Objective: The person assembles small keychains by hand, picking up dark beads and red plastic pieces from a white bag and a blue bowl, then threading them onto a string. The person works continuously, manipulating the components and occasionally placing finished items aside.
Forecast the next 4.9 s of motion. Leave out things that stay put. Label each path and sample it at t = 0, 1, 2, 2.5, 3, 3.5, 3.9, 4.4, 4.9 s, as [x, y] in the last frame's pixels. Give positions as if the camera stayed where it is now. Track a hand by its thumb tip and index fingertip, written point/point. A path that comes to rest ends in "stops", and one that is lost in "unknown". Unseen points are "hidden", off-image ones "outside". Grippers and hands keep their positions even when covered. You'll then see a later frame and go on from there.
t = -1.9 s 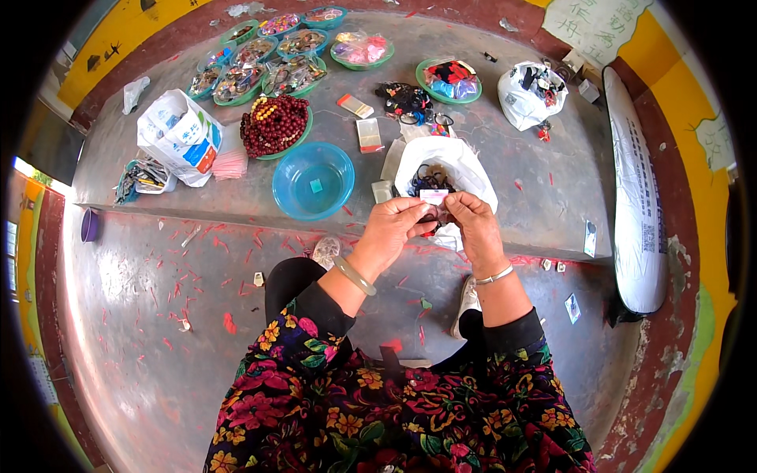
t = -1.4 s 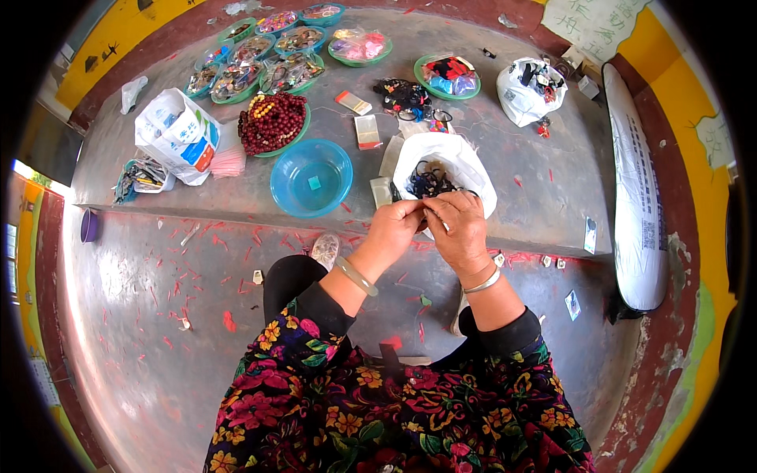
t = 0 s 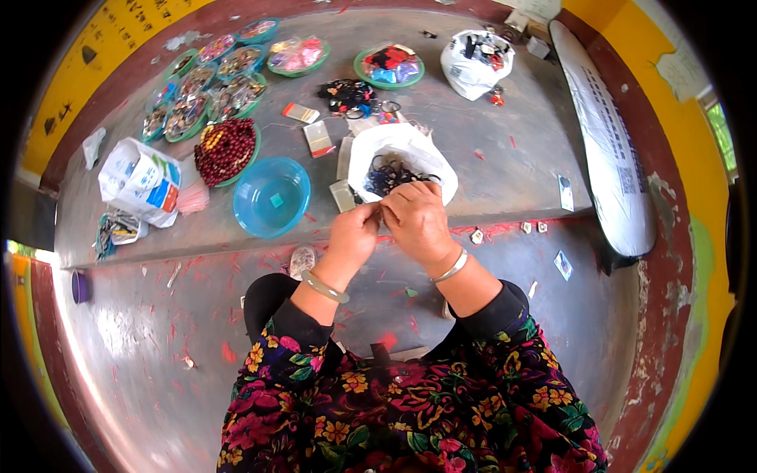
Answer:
black hair tie with red charm: hidden hidden [370, 209] [350, 209] [352, 208] [356, 210] [359, 210] [374, 213] [384, 218]
small red packaging strip: hidden hidden [397, 189] [400, 248] hidden hidden hidden hidden hidden
left hand: [376, 213]/[382, 205] [377, 221]/[382, 213] [361, 197]/[374, 197] [335, 190]/[349, 188] [340, 190]/[353, 189] [345, 191]/[357, 192] [348, 190]/[361, 192] [359, 195]/[372, 196] [374, 201]/[381, 198]
right hand: [389, 208]/[389, 205] [387, 215]/[389, 214] [411, 183]/[410, 181] [393, 252]/[390, 250] [402, 282]/[372, 259] [408, 267]/[388, 260] [401, 263]/[385, 257] [391, 204]/[388, 197] [391, 203]/[388, 197]

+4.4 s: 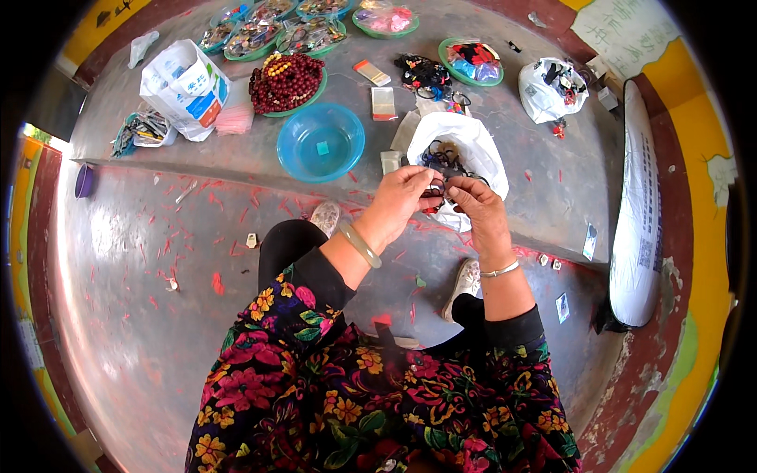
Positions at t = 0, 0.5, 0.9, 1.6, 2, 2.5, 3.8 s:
black hair tie with red charm: [434, 194] [443, 202] [445, 206] [446, 206] [443, 200] [445, 201] [445, 209]
left hand: [428, 170]/[438, 176] [440, 182]/[447, 182] [441, 184]/[449, 183] [439, 176]/[447, 180] [437, 177]/[442, 178] [444, 183]/[449, 183] [442, 181]/[448, 188]
right hand: [454, 191]/[451, 183] [455, 190]/[454, 183] [459, 192]/[457, 180] [463, 196]/[456, 189] [466, 192]/[460, 175] [459, 190]/[457, 186] [462, 188]/[462, 194]

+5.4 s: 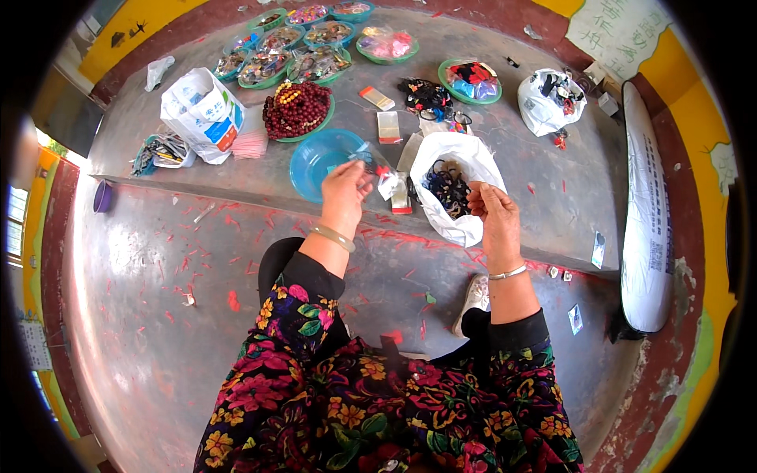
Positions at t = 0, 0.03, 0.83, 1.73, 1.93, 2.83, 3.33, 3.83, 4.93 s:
black hair tie with red charm: [371, 164] [368, 162] [345, 167] stops
stack of clear packets with red headers: [400, 195] [400, 195] [400, 195] [400, 172] [444, 173] [459, 190] [456, 186] [456, 186] [471, 191]
left hand: [356, 163]/[359, 163] [349, 161]/[351, 160] [398, 207]/[384, 209] [403, 182]/[402, 175] [435, 188]/[436, 174] [447, 204]/[453, 200] [445, 203]/[449, 201] [445, 204]/[449, 201] [455, 223]/[459, 213]

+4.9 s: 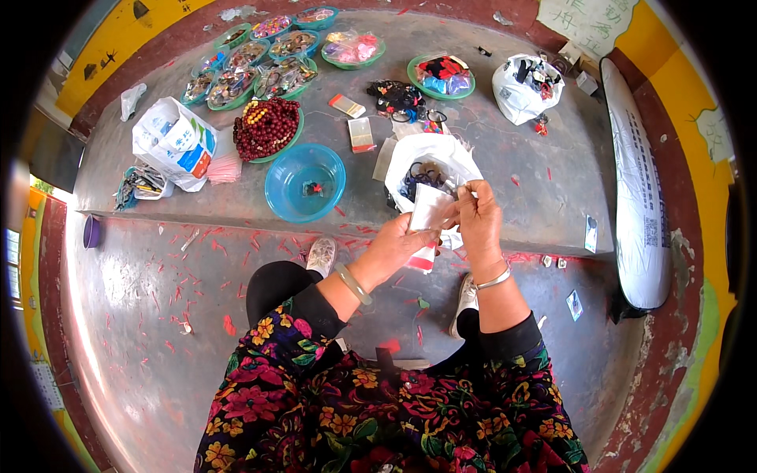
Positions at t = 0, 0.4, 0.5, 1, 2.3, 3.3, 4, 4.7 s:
stack of clear packets with red headers: [427, 225] [398, 230] [381, 226] [367, 192] stops
single clear packet with red header: [447, 213] [459, 199] [459, 200] [456, 204] [424, 190] [427, 195] [419, 210] [421, 219]
left hand: [434, 233]/[437, 222] [409, 228]/[408, 219] [393, 227]/[392, 218] [364, 213]/[360, 209] [410, 195]/[416, 198] [420, 209]/[426, 205] [413, 203]/[421, 203] [418, 222]/[419, 221]
right hand: [459, 190]/[460, 193] [505, 177]/[499, 179] [502, 178]/[496, 180] [494, 182]/[486, 186] [440, 207]/[437, 199] [438, 208]/[440, 208] [427, 220]/[435, 219] [431, 224]/[431, 218]

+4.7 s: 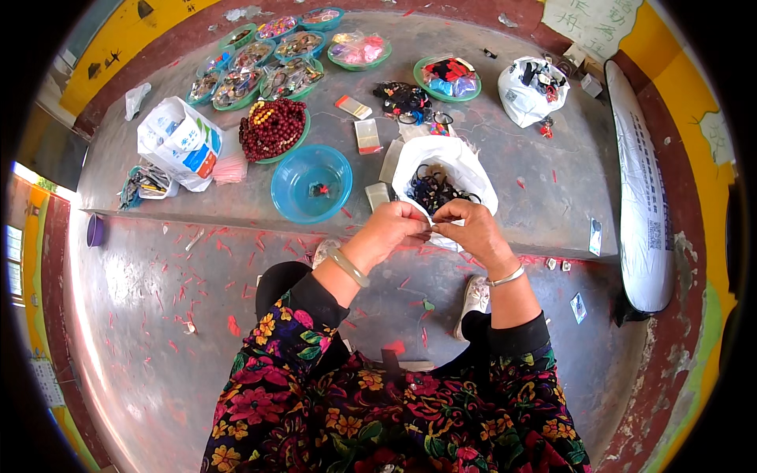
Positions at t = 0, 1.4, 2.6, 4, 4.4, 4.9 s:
single clear packet with red header: [429, 221] [414, 216] [428, 217] [441, 219] [427, 213] [426, 220]
left hand: [427, 224]/[427, 223] [412, 205]/[417, 209] [429, 221]/[430, 216] [429, 222]/[428, 220] [429, 207]/[435, 212] [432, 211]/[436, 219]
right hand: [439, 227]/[440, 221] [439, 222]/[433, 206] [446, 221]/[445, 218] [452, 216]/[449, 206] [457, 204]/[450, 200] [455, 203]/[446, 204]

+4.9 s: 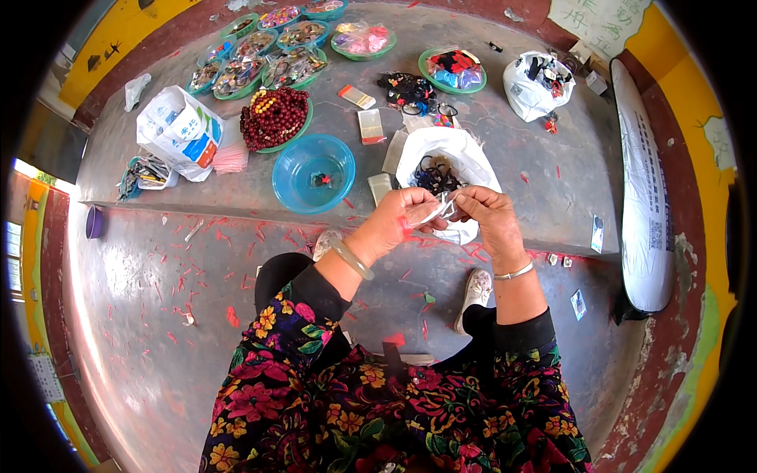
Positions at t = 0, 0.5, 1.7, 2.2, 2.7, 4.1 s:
single clear packet with red header: [432, 212] [435, 203] [442, 199] [464, 198] [468, 242] [452, 208]
left hand: [439, 203]/[442, 212] [435, 194]/[441, 203] [437, 197]/[437, 184] [432, 197]/[437, 170] [423, 228]/[437, 216] [422, 214]/[423, 208]
right hand: [462, 196]/[452, 196] [465, 189]/[462, 186] [444, 196]/[445, 209] [471, 185]/[470, 200] [458, 223]/[457, 234] [446, 220]/[438, 219]

